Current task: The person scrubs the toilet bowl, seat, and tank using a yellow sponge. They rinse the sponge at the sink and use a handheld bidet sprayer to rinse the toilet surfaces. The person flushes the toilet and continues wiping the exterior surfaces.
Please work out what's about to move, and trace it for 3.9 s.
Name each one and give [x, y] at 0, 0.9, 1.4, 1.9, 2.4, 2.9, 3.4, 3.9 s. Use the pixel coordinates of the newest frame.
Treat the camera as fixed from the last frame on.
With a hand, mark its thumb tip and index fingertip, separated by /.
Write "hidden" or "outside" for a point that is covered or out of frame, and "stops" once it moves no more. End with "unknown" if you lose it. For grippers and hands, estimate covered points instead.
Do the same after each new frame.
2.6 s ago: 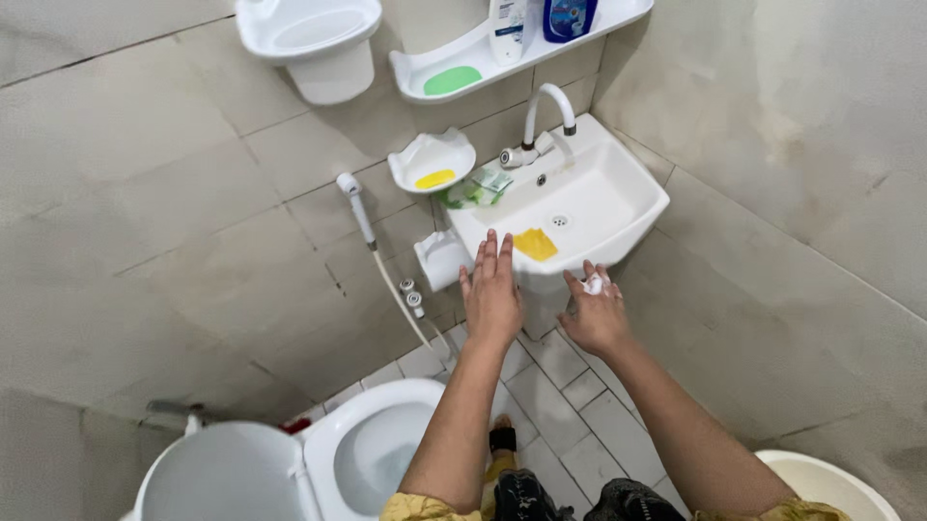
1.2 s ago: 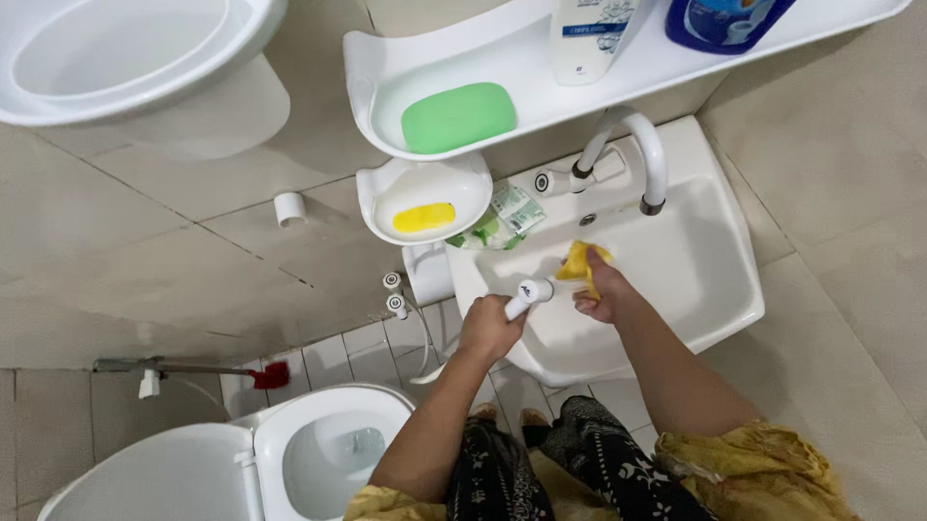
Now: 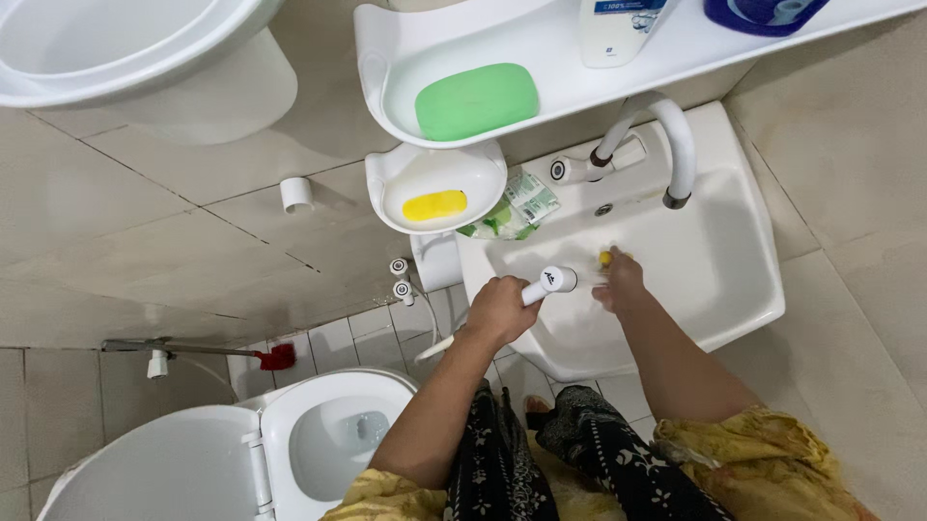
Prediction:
yellow sponge: [605, 260] [578, 267] [572, 267] [576, 259] [575, 286] [588, 288] [605, 286] [580, 267]
white handheld bidet sprayer: [535, 291] [527, 289] [513, 293] [525, 292] [526, 290] [530, 297] [545, 304] [535, 317]
left hand: [539, 302]/[533, 306] [530, 299]/[527, 299] [513, 306]/[510, 307] [525, 304]/[520, 304] [526, 304]/[522, 304] [530, 308]/[526, 308] [546, 313]/[542, 311] [537, 323]/[535, 317]
right hand: [613, 248]/[605, 255] [607, 265]/[601, 264] [579, 276]/[579, 260] [582, 261]/[581, 246] [568, 257]/[562, 251] [599, 264]/[597, 254] [601, 272]/[588, 265] [586, 247]/[567, 251]

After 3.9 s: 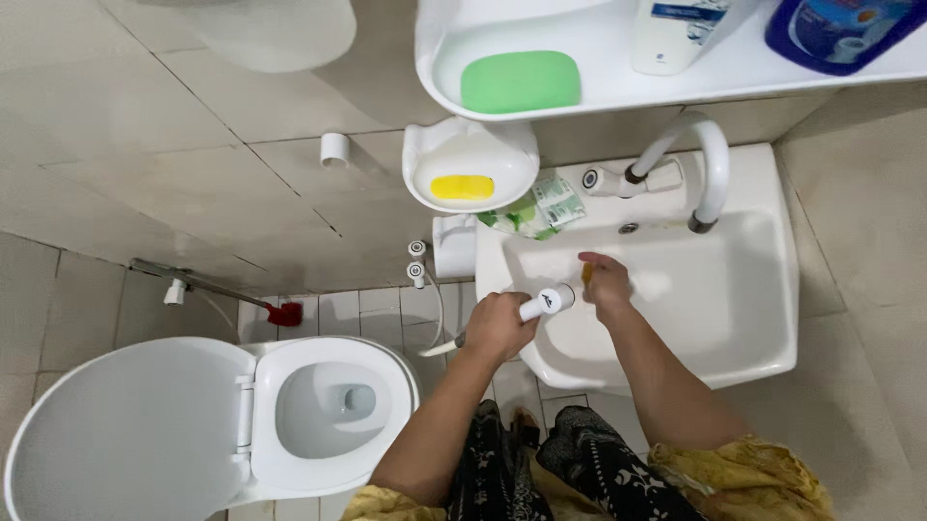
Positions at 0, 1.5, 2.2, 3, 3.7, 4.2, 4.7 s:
yellow sponge: [587, 274] hidden hidden [374, 389] [327, 442] [277, 439] [303, 461]
white handheld bidet sprayer: [532, 308] [339, 158] [358, 175] [358, 175] hidden hidden hidden
left hand: [533, 316]/[532, 311] [359, 183]/[325, 172] [445, 295]/[430, 277] [321, 483]/[303, 474] [296, 507]/[284, 503] [288, 485]/[274, 480] [294, 485]/[276, 473]
right hand: [597, 258]/[578, 258] [538, 198]/[531, 238] [494, 235]/[502, 275] [371, 398]/[377, 379] [337, 449]/[320, 429] [274, 447]/[272, 415] [303, 459]/[287, 435]

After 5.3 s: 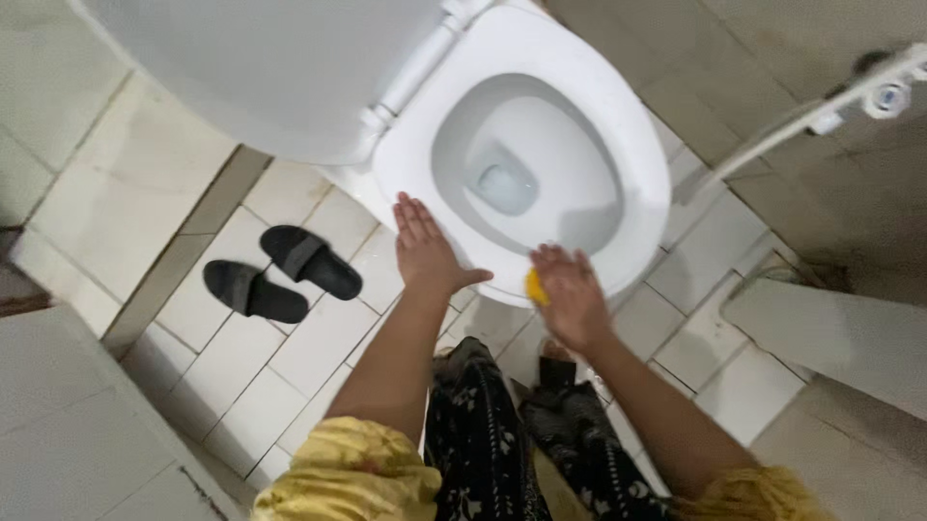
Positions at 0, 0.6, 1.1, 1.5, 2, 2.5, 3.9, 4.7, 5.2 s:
yellow sponge: [537, 287] [619, 238] [604, 88] [435, 71] [509, 187] [577, 158] [583, 103] [451, 121] [442, 30]
white toilet lid: [275, 61] [275, 61] [275, 61] [275, 61] [275, 61] outside [503, 157] stops
left hand: [488, 282]/[418, 204] [508, 297]/[434, 197] [517, 305]/[450, 197] [510, 297]/[438, 193] [387, 128]/[340, 88] [335, 59]/outside [489, 242]/[430, 134] [479, 252]/[424, 147] [487, 247]/[414, 149]
right hand: [531, 300]/[537, 255] [610, 246]/[650, 199] [589, 89]/[633, 41] [419, 67]/[456, 14] [510, 167]/[497, 157] [633, 136]/[586, 109] [552, 129]/[582, 85] [460, 158]/[450, 113] [437, 70]/[435, 18]

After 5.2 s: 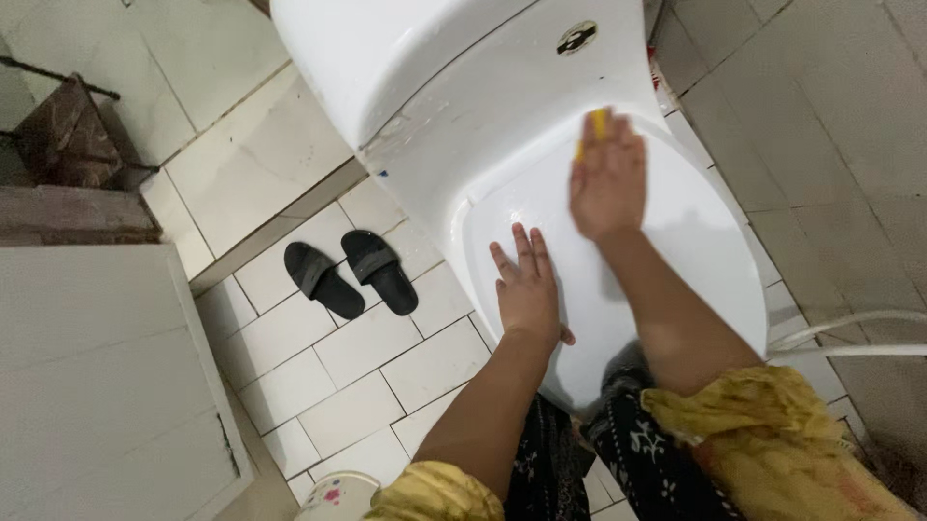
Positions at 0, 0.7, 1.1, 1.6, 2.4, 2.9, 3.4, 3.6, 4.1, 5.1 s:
yellow sponge: [597, 127] [646, 126] [707, 211] [732, 329] [709, 272] [559, 160] [584, 303] [705, 261] [582, 366] hidden
left hand: [571, 347]/[530, 230] [580, 343]/[536, 226] [564, 342]/[535, 232] [568, 340]/[524, 224] [561, 350]/[522, 227] [552, 331]/[521, 238] [493, 293]/[499, 242] [510, 307]/[523, 256] [563, 322]/[568, 232] [581, 358]/[579, 243]
right hand: [577, 161]/[593, 113] [638, 135]/[663, 109] [692, 212]/[729, 197] [721, 322]/[755, 316] [679, 292]/[715, 256] [534, 194]/[548, 147] [572, 326]/[589, 288] [667, 269]/[712, 243] [556, 377]/[586, 349] [719, 325]/[709, 341]

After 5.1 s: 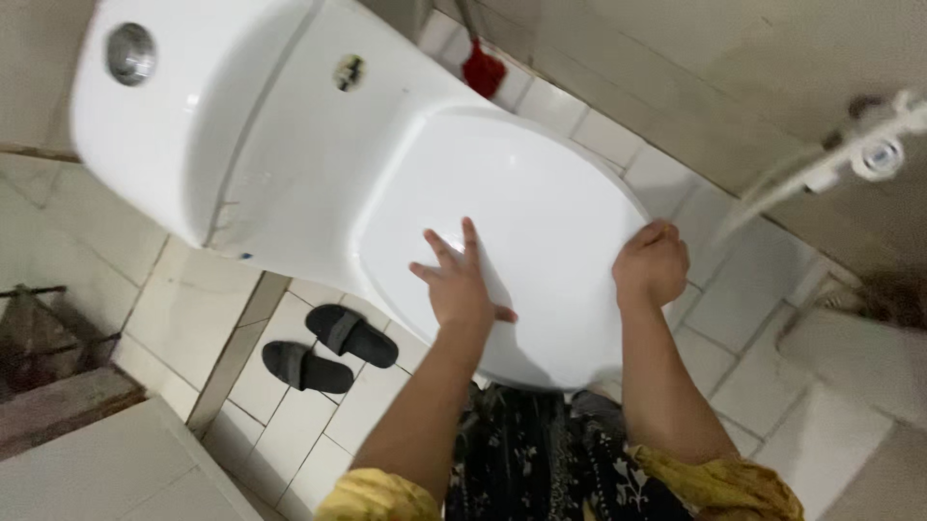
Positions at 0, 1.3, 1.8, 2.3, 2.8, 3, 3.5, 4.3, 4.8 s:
yellow sponge: hidden [442, 65] outside outside outside outside outside outside [120, 44]
left hand: [520, 325]/[461, 219] [138, 76]/[54, 44] [136, 92]/[79, 61] [141, 90]/[90, 62] [132, 97]/[80, 65] [134, 96]/[84, 66] [136, 99]/[83, 70] [108, 109]/[60, 85] [33, 117]/outside
right hand: [652, 221]/[658, 239] [446, 59]/[448, 28] [90, 45]/outside [125, 41]/outside [144, 21]/outside outside outside/[361, 10] [80, 54]/outside [138, 96]/[118, 37]

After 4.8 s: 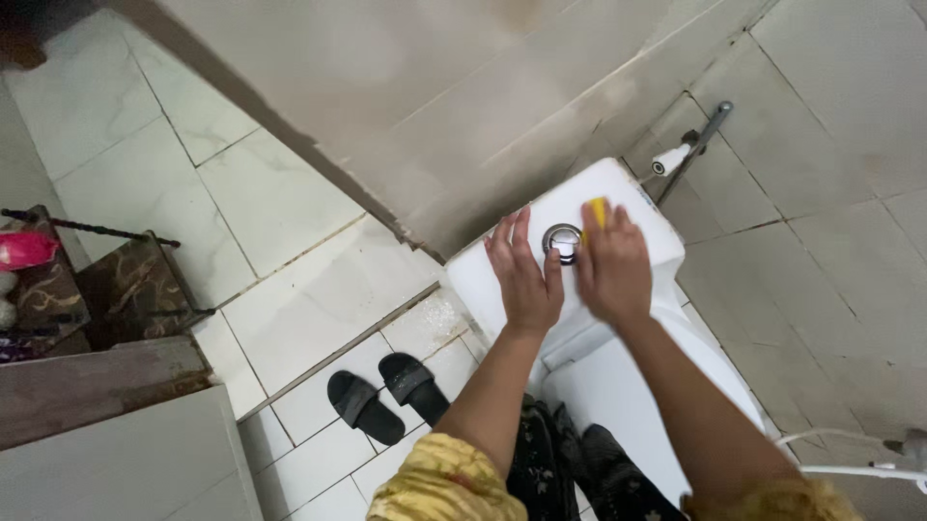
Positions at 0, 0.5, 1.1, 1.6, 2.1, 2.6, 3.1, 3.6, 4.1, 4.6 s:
yellow sponge: [595, 214] [539, 238] [475, 264] [644, 293] [676, 303] [605, 354] [614, 331] [611, 334] [649, 322] [590, 337]
left hand: [557, 250]/[523, 212] [500, 282]/[473, 245] [489, 297]/[469, 257] [626, 278]/[636, 242] [646, 316]/[662, 276] [649, 320]/[669, 281] [639, 321]/[658, 282] [635, 325]/[656, 286] [640, 314]/[662, 269] [628, 319]/[655, 272]
right hand: [581, 246]/[591, 206] [491, 257]/[501, 232] [483, 299]/[477, 263] [607, 299]/[644, 284] [641, 294]/[669, 290] [598, 364]/[609, 349] [579, 343]/[593, 331] [595, 341]/[607, 331] [613, 339]/[625, 330] [599, 334]/[597, 331]

